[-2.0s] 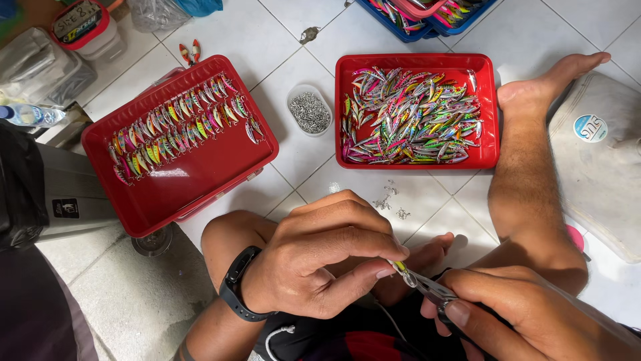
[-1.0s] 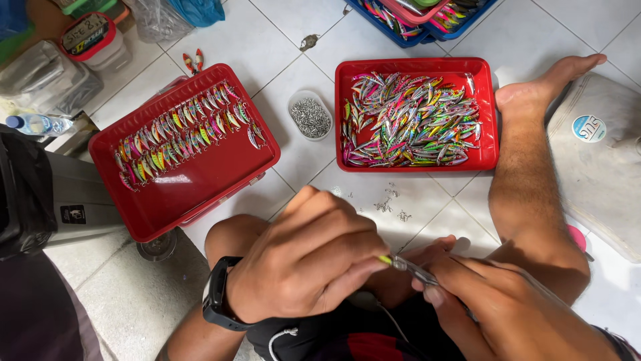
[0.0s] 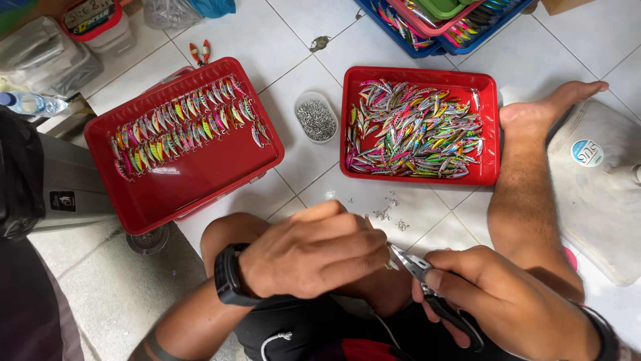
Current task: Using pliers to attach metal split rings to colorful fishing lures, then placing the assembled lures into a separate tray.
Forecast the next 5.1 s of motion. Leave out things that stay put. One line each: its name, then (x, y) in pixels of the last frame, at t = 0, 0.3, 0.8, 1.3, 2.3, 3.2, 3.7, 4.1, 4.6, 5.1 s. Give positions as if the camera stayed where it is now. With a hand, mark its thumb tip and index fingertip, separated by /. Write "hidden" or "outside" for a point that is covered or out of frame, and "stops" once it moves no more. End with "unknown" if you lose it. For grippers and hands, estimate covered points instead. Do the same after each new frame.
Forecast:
split ring pliers with black handles: (425, 274) (417, 258) (373, 207) (366, 192) (464, 212) (447, 295) (445, 295) (446, 288) (462, 296) (439, 311)
yellow fishing lure: (391, 264) (348, 229) (302, 192) (301, 206) (377, 260) (366, 331) (345, 307) (369, 342) (403, 337) (357, 277)
small metal hook with split ring: hidden hidden hidden hidden (428, 229) (426, 267) (420, 261) (424, 265) (438, 267) (430, 274)
left hand: (374, 262)/(388, 256) (364, 244)/(372, 240) (297, 188)/(291, 167) (309, 214)/(313, 202) (422, 240)/(424, 244) (410, 291)/(418, 279) (404, 289)/(403, 278) (427, 302)/(418, 293) (446, 297)/(435, 293) (422, 276)/(421, 281)
right hand: (423, 281)/(424, 315) (410, 260)/(421, 301) (364, 211)/(372, 215) (352, 202)/(351, 200) (446, 230)/(434, 226) (440, 316)/(416, 301) (442, 315)/(422, 314) (441, 311)/(425, 303) (459, 303)/(455, 304) (441, 335)/(414, 327)

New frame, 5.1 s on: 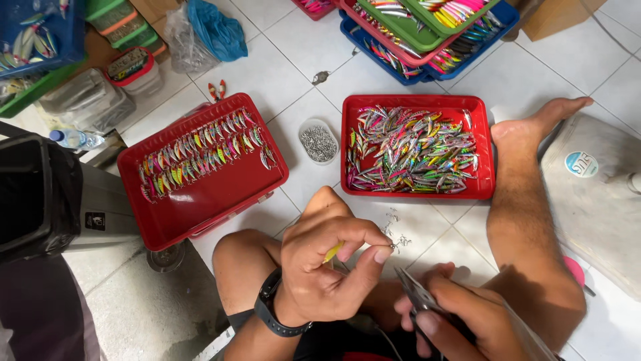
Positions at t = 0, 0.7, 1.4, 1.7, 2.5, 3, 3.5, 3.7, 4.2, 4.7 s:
split ring pliers with black handles: (421, 299) (423, 291) (419, 277) (415, 281) (417, 279) (424, 284) (423, 293) (422, 292) (431, 266) (516, 190)
yellow fishing lure: (334, 251) (335, 270) (326, 232) (324, 227) (324, 231) (327, 254) (328, 275) (330, 281) (347, 242) (348, 192)
small metal hook with split ring: (392, 247) (400, 250) (384, 252) (383, 251) (386, 251) (394, 253) (392, 254) (393, 252) (406, 233) hidden
left hand: (385, 248)/(385, 253) (386, 252)/(389, 251) (377, 254)/(374, 252) (374, 252)/(373, 249) (379, 253)/(376, 251) (378, 253)/(380, 256) (381, 260)/(381, 260) (377, 260)/(382, 259) (374, 249)/(390, 214) (348, 196)/(369, 180)
right hand: (420, 318)/(401, 316) (425, 303)/(408, 326) (416, 294)/(410, 290) (415, 299)/(398, 297) (419, 293)/(406, 302) (427, 305)/(408, 301) (425, 311)/(409, 319) (420, 308)/(410, 323) (432, 280)/(414, 302) (517, 190)/(507, 199)

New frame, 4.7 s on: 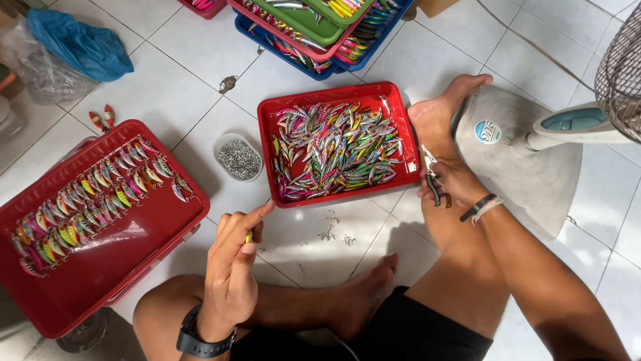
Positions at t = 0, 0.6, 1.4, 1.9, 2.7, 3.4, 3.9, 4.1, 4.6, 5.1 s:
split ring pliers with black handles: (432, 170) (426, 138) (281, 281) (288, 276) (291, 258) (296, 290) (298, 298) (298, 296) (301, 301) (301, 308)
yellow fishing lure: (248, 238) (282, 219) (216, 295) (223, 295) (226, 286) (185, 311) (186, 321) (185, 322) (164, 327) (142, 333)
left hand: (245, 246)/(273, 213) (293, 232)/(284, 194) (225, 300)/(217, 298) (230, 296)/(221, 296) (235, 293)/(227, 288) (187, 331)/(212, 305) (185, 347)/(213, 320) (183, 348)/(211, 318) (182, 360)/(215, 317) outside/(208, 327)
right hand: (432, 170)/(426, 180) (431, 138)/(418, 143) (283, 299)/(280, 310) (292, 295)/(289, 307) (297, 277)/(294, 269) (293, 309)/(298, 313) (296, 313)/(302, 320) (298, 312)/(296, 303) (298, 312)/(306, 339) (300, 321)/(310, 345)

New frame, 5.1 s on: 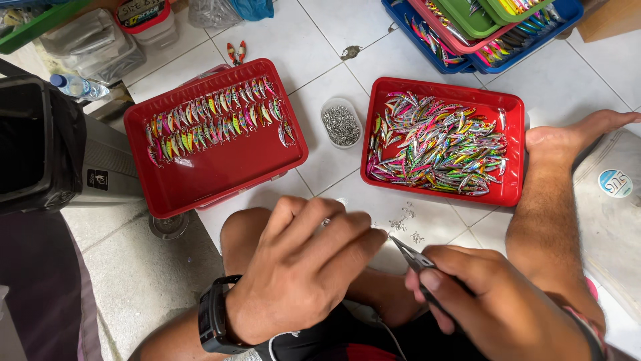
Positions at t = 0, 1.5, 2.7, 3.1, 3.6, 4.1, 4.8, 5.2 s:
split ring pliers with black handles: (421, 266) (380, 234) (400, 253) (402, 260) (415, 265) (421, 267) (415, 278) (405, 288)
yellow fishing lure: (327, 222) (228, 169) (253, 150) (265, 140) (269, 139) stops
left hand: (365, 257)/(376, 240) (221, 171)/(231, 166) (254, 158)/(252, 155) (269, 148)/(266, 144) (282, 140)/(281, 134) (327, 221)/(322, 223) (357, 219)/(359, 219) (367, 225)/(365, 224)
right hand: (423, 276)/(416, 302) (382, 242)/(373, 255) (401, 259)/(392, 267) (402, 266)/(393, 273) (413, 271)/(406, 278) (418, 273)/(409, 277) (404, 277)/(389, 276) (407, 296)/(392, 294)

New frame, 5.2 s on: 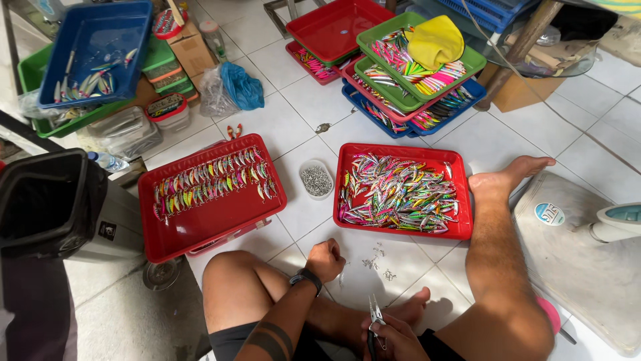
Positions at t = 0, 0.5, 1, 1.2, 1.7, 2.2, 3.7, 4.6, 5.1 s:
split ring pliers with black handles: (376, 319) (429, 331) outside outside outside (362, 284) (353, 239) stops
small metal hook with split ring: hidden hidden outside hidden hidden hidden (333, 240) stops
left hand: (340, 264)/(338, 263) (374, 313)/(376, 310) outside outside outside (335, 313)/(339, 316) (328, 237)/(330, 237) (320, 240)/(322, 240) (319, 244)/(321, 250)
right hand: (376, 325)/(364, 326) (415, 338)/(413, 335) outside outside outside (351, 297)/(348, 298) (342, 247)/(342, 257) (344, 252)/(339, 250) (346, 250)/(339, 252)

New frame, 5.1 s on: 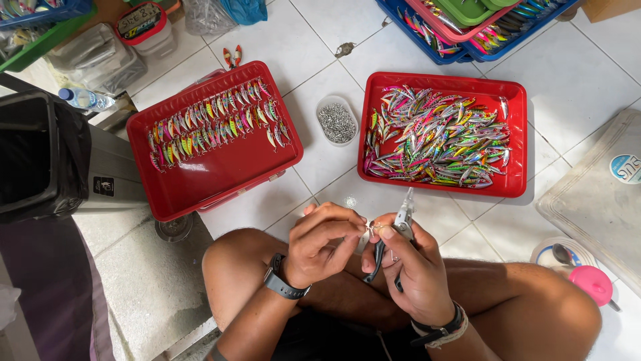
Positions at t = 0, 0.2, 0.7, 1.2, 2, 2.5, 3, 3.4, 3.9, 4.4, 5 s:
split ring pliers with black handles: (403, 223) (409, 224) (417, 220) (379, 212) (390, 308) (392, 312) (406, 295) (420, 283) (473, 265) (537, 276) (459, 254)
small metal hook with split ring: (370, 227) (359, 221) (371, 218) (349, 213) (359, 279) (358, 289) (387, 257) (402, 240) (461, 228) (456, 221) (449, 211)
left hand: (357, 234)/(361, 242) (348, 228)/(347, 214) (368, 227)/(367, 220) (346, 222)/(348, 219) (362, 290)/(335, 291) (352, 312)/(350, 304) (384, 301)/(381, 315) (394, 260)/(375, 249) (389, 162)/(389, 155) (400, 172)/(401, 170) (413, 220)/(393, 183)
right hand: (389, 234)/(378, 234) (390, 236)/(380, 234) (393, 228)/(390, 231) (376, 218)/(380, 221) (401, 329)/(369, 331) (403, 330)/(369, 334) (428, 325)/(391, 301) (432, 292)/(404, 317) (481, 268)/(455, 281) (546, 278)/(518, 281) (467, 257)/(442, 279)

